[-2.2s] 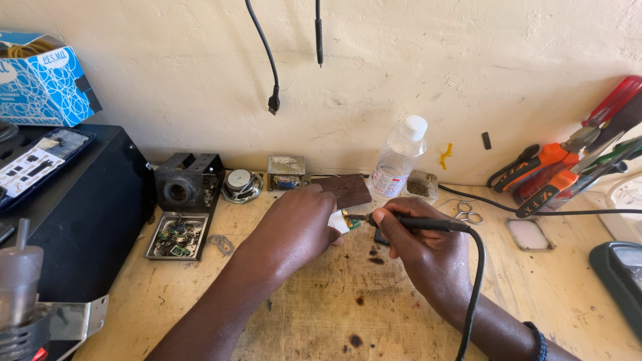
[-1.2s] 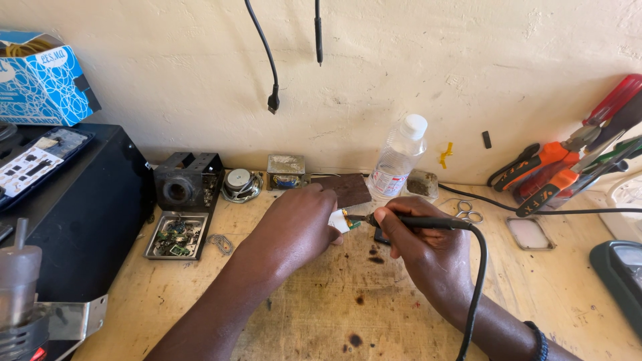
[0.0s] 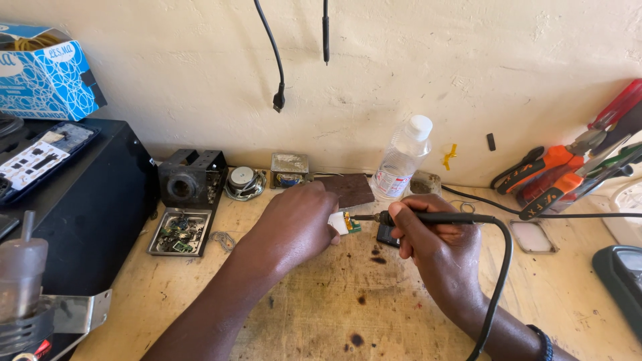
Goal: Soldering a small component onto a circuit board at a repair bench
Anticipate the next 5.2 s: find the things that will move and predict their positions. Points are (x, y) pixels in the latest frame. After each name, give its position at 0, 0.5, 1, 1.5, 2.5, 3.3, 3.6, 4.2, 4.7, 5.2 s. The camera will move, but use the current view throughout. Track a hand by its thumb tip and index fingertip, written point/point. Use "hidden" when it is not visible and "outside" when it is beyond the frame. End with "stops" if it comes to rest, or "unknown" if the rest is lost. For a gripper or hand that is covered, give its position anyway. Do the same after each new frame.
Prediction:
black soldering iron: (419, 218) (419, 219) (418, 220) (417, 221) (415, 221) (417, 225) (422, 201) (454, 191) (417, 184) (429, 174)
left hand: (334, 242)/(324, 220) (333, 241)/(323, 218) (334, 241)/(324, 219) (334, 241)/(325, 219) (332, 239)/(324, 219) (331, 240)/(328, 216) (342, 251)/(335, 225) (314, 203)/(319, 210) (310, 216)/(320, 208) (320, 198)/(318, 200)
right hand: (395, 204)/(392, 215) (393, 207)/(389, 213) (390, 208)/(386, 215) (390, 209)/(388, 218) (390, 208)/(385, 218) (393, 212)/(390, 226) (427, 185)/(424, 197) (462, 170)/(452, 190) (383, 186)/(391, 183) (401, 174)/(403, 173)

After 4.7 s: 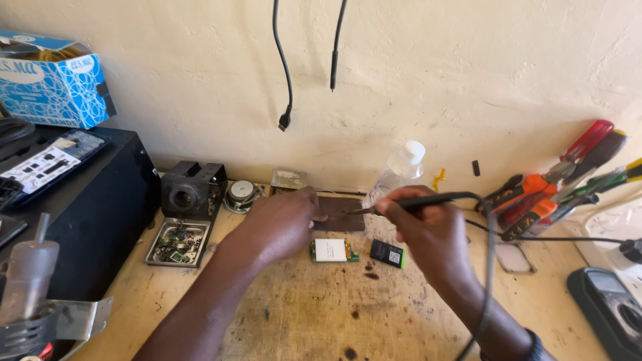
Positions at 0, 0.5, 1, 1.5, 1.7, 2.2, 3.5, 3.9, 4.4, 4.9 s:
black soldering iron: (409, 204) (421, 195) (416, 200) (423, 199) (413, 209) (423, 203) (460, 206) (459, 207) (461, 204) (423, 218)
small green circuit board with white panel: (333, 251) (333, 251) (333, 251) (333, 251) (333, 251) (333, 251) (355, 194) (355, 193) (346, 221) (337, 238)
left hand: (307, 230)/(316, 223) (317, 214)/(314, 215) (318, 221)/(318, 221) (313, 224)/(316, 226) (311, 224)/(313, 229) (319, 223)/(320, 228) (347, 207)/(352, 180) (345, 206)/(354, 178) (346, 239)/(335, 214) (331, 261)/(316, 237)
right hand: (378, 204)/(385, 202) (395, 193)/(397, 193) (395, 203)/(403, 198) (399, 198)/(406, 200) (394, 212)/(397, 208) (402, 201)/(408, 201) (435, 199)/(439, 203) (436, 199)/(439, 205) (439, 195)/(446, 201) (397, 214)/(408, 217)

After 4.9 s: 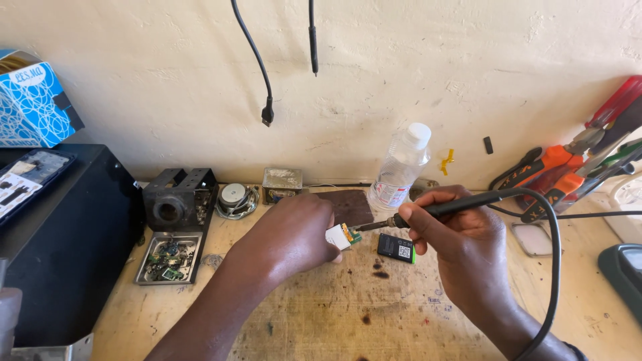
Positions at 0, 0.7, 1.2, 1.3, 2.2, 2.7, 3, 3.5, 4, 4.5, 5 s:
black soldering iron: (433, 211) (441, 206) (425, 220) (428, 230) (419, 242) (419, 241) (417, 241) (413, 241) (423, 229) (429, 212) (426, 210)
left hand: (335, 263)/(318, 237) (320, 270)/(316, 256) (330, 270)/(313, 250) (327, 272)/(314, 251) (328, 271)/(316, 248) (329, 273)/(317, 247) (329, 271)/(318, 242) (328, 271)/(313, 248) (325, 272)/(315, 248) (320, 269)/(314, 242) (321, 268)/(314, 240)
right hand: (403, 209)/(416, 210) (443, 199)/(451, 201) (397, 232)/(400, 215) (394, 233)/(402, 230) (388, 226)/(391, 246) (389, 224)/(393, 246) (387, 224)/(393, 248) (384, 223)/(387, 242) (397, 228)/(398, 212) (421, 225)/(411, 202) (427, 216)/(432, 197)

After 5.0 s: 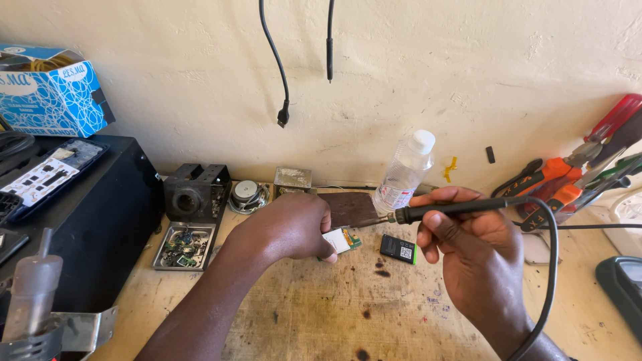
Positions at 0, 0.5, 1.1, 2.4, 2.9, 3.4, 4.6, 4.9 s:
black soldering iron: (429, 212) (437, 219) (413, 229) (409, 247) (405, 253) stops
left hand: (327, 263)/(321, 238) (325, 264)/(319, 243) (326, 265)/(320, 248) (312, 249)/(313, 240) (314, 250)/(312, 239) (318, 251)/(314, 241) (317, 247)/(313, 243) (316, 245)/(313, 242)
right hand: (430, 217)/(435, 199) (419, 217)/(447, 214) (389, 234)/(396, 222) (381, 240)/(392, 237) (377, 249)/(385, 243) (375, 249)/(385, 246) (376, 250)/(386, 249) (374, 250)/(382, 245)

